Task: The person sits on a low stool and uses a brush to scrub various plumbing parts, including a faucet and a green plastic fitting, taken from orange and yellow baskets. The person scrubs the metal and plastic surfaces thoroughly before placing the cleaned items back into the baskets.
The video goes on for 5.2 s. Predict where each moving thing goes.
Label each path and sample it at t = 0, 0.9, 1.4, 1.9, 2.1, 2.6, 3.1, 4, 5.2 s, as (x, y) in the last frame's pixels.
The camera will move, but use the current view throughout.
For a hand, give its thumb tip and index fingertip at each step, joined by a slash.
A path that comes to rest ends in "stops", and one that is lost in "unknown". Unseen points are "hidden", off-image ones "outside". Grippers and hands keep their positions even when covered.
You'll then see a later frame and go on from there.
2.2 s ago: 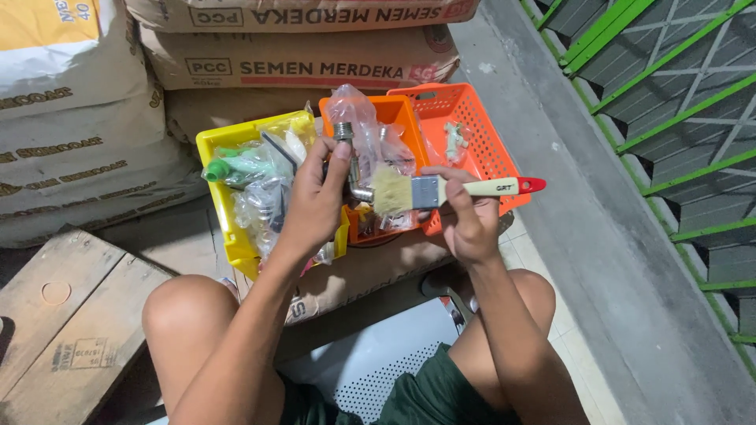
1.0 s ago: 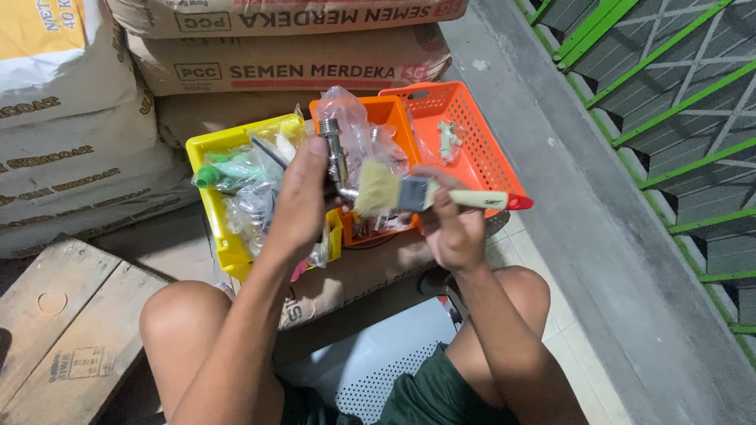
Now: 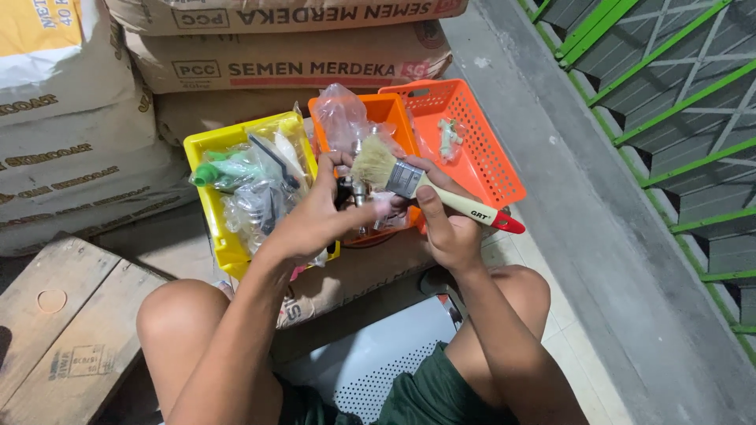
paintbrush with cream and red handle: (432, 191) (478, 180) (462, 196) (474, 178) (488, 164) (432, 199) (434, 204) (431, 200) (450, 191)
metal faucet with black lever: (352, 191) (370, 229) (368, 259) (379, 235) (369, 200) (343, 176) (339, 171) (332, 171) (325, 165)
left hand: (386, 201)/(358, 165) (382, 195)/(392, 224) (396, 236)/(383, 260) (393, 210)/(410, 229) (374, 172)/(389, 203) (336, 146)/(362, 163) (331, 146)/(349, 161) (322, 149)/(332, 163) (316, 134)/(332, 139)
right hand: (418, 185)/(414, 156) (490, 164)/(457, 163) (458, 175)/(431, 190) (477, 161)/(444, 166) (497, 148)/(468, 136) (418, 191)/(404, 165) (420, 203)/(409, 179) (419, 192)/(396, 176) (451, 182)/(429, 161)

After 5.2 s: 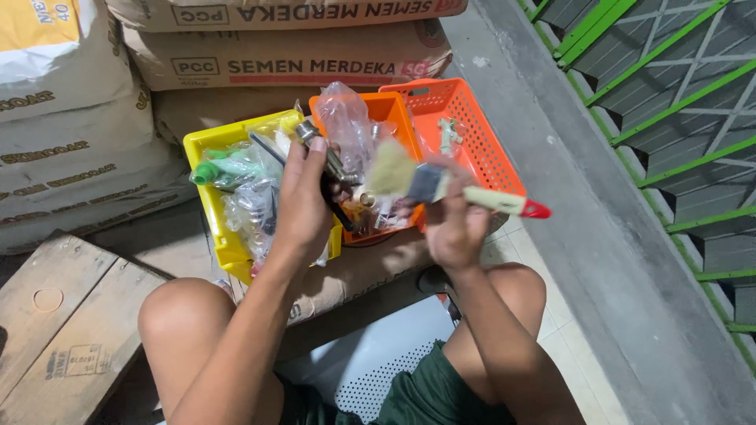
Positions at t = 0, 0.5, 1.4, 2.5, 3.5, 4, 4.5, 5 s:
paintbrush with cream and red handle: (454, 190) (413, 212) (412, 219) (436, 202) (432, 189) (449, 184) (423, 185) (378, 200)
metal faucet with black lever: (330, 163) (308, 176) (301, 180) (347, 194) (352, 170) (357, 159) (366, 187) (384, 193)
left hand: (320, 131)/(337, 137) (304, 134)/(322, 158) (298, 145)/(341, 128) (342, 153)/(392, 166) (348, 160)/(360, 155) (356, 155)/(368, 148) (362, 162)/(388, 168) (386, 182)/(394, 167)
right hand: (456, 181)/(433, 159) (393, 208)/(374, 196) (390, 215)/(370, 199) (413, 194)/(391, 183) (420, 173)/(392, 198) (436, 168)/(414, 151) (407, 185)/(395, 195) (365, 233)/(367, 205)

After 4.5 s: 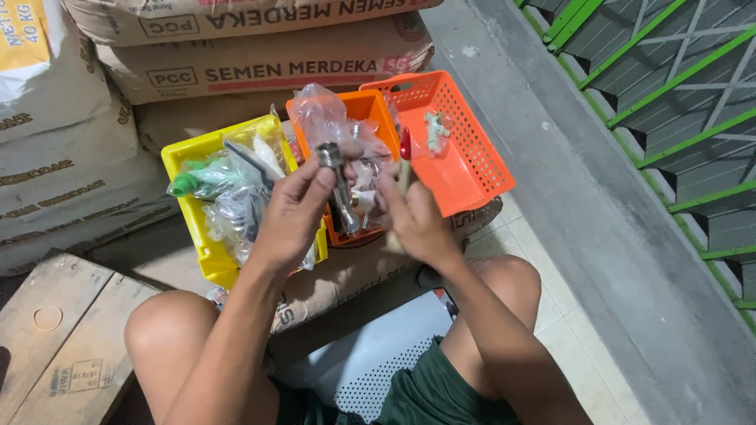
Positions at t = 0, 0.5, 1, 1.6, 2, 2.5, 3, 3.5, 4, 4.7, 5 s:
paintbrush with cream and red handle: (403, 183) (359, 201) (359, 206) (364, 210) (356, 198) (278, 160) (310, 164) (296, 158) (303, 159) (291, 157) (318, 178)
metal faucet with black lever: (339, 189) (363, 194) (363, 186) (397, 178) (396, 177) (392, 172) (397, 166) (390, 178) (397, 167) (393, 169) (416, 156)
left hand: (332, 165)/(361, 168) (362, 183)/(370, 167) (361, 182)/(367, 166) (357, 192)/(372, 175) (358, 182)/(369, 157) (234, 141)/(238, 115) (334, 182)/(331, 161) (321, 168)/(322, 153) (321, 166)/(322, 150) (309, 163)/(313, 153) (335, 187)/(338, 174)
right hand: (386, 184)/(375, 194) (348, 235)/(348, 206) (345, 215)/(344, 197) (375, 197)/(360, 223) (376, 186)/(362, 209) (380, 193)/(369, 164) (399, 186)/(381, 157) (395, 181)/(379, 166) (413, 164)/(394, 161) (409, 172)/(388, 159) (427, 154)/(406, 141)

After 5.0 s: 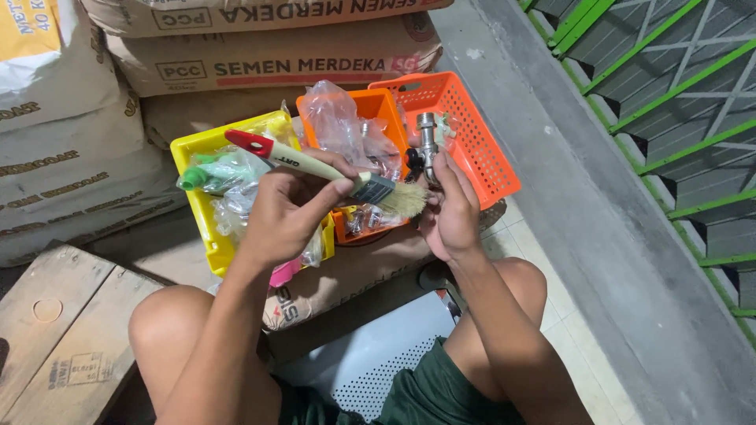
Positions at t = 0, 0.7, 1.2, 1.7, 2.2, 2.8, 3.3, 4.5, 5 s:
paintbrush with cream and red handle: (331, 175) (288, 149) (314, 166) (321, 168) (280, 143) (324, 166) (325, 166) (332, 175) (353, 179)
metal faucet with black lever: (426, 156) (400, 189) (417, 162) (403, 172) (394, 187) (401, 173) (409, 163) (427, 156) (424, 166)
left hand: (348, 183)/(351, 171) (312, 154)/(311, 143) (338, 177)/(338, 162) (345, 182)/(347, 169) (303, 149)/(303, 138) (347, 176)/(350, 161) (347, 177)/(352, 162) (355, 186)/(359, 172) (361, 184)/(370, 173)
right hand: (438, 153)/(416, 141) (412, 184)/(388, 165) (438, 167)/(406, 160) (420, 176)/(398, 160) (411, 183)/(388, 163) (400, 185)/(395, 155) (419, 167)/(406, 145) (440, 156)/(435, 144) (420, 176)/(430, 163)

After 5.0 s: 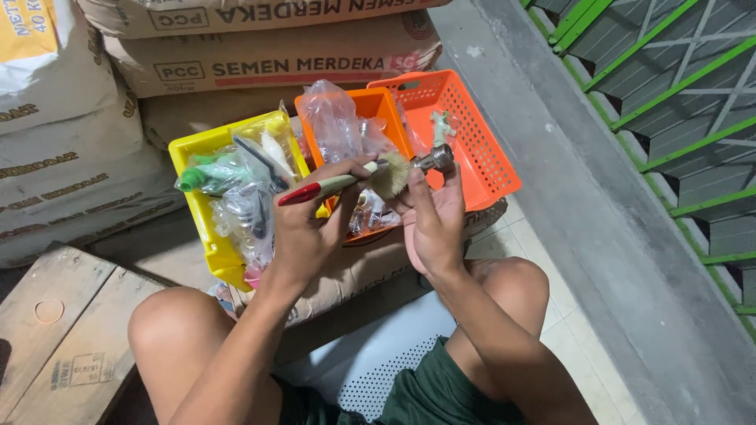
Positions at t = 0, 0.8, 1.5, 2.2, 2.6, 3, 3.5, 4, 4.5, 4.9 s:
paintbrush with cream and red handle: (350, 179) (305, 163) (300, 160) (295, 158) (278, 148) (256, 143) (311, 156) (321, 168) (306, 162) (310, 159)
metal faucet with black lever: (423, 165) (379, 179) (384, 187) (385, 165) (381, 180) (381, 182) (437, 172) (467, 161) (423, 183) (413, 190)
left hand: (358, 185)/(367, 174) (333, 167)/(335, 155) (326, 166)/(331, 154) (328, 166)/(330, 154) (309, 155)/(313, 141) (286, 144)/(286, 135) (329, 167)/(330, 154) (344, 182)/(347, 168) (325, 169)/(327, 157) (337, 174)/(340, 159)
right hand: (418, 175)/(429, 163) (401, 193)/(391, 155) (407, 188)/(389, 156) (416, 179)/(400, 150) (412, 177)/(390, 153) (406, 183)/(387, 165) (453, 160)/(437, 163) (494, 148)/(468, 143) (431, 170)/(399, 154) (417, 181)/(390, 168)

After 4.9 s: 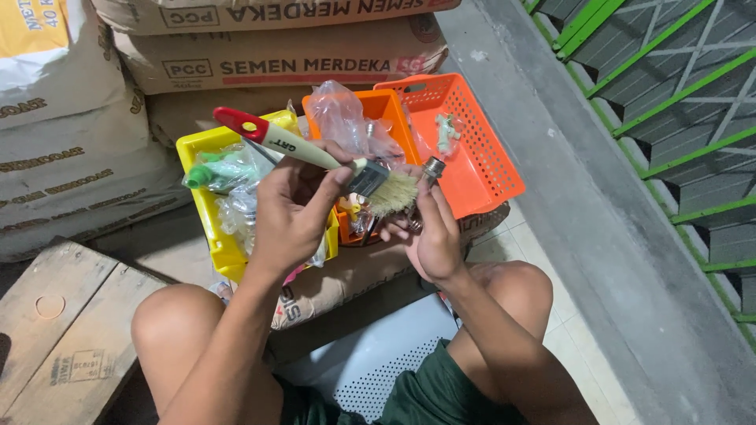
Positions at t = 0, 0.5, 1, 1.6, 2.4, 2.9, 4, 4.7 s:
paintbrush with cream and red handle: (319, 158) (336, 164) (358, 160) (310, 134) (322, 143) (370, 178) (374, 183) (374, 183)
metal faucet with black lever: (419, 191) (488, 146) (425, 168) (429, 162) (421, 102) (468, 133) (421, 151) (408, 170)
clear plastic bag: (339, 118) (339, 118) (339, 118) (339, 118) (378, 72) (457, 92) (388, 135) (371, 157)
left hand: (345, 173)/(349, 159) (344, 170)/(355, 153) (331, 165)/(362, 154) (300, 137)/(319, 121) (320, 157)/(337, 138) (354, 210)/(376, 174) (388, 213)/(386, 167) (337, 168)/(333, 166)
right hand: (424, 183)/(397, 169) (478, 140)/(483, 121) (388, 215)/(398, 169) (395, 188)/(402, 161) (383, 119)/(395, 122) (442, 139)/(450, 143) (382, 184)/(405, 180) (377, 219)/(390, 206)

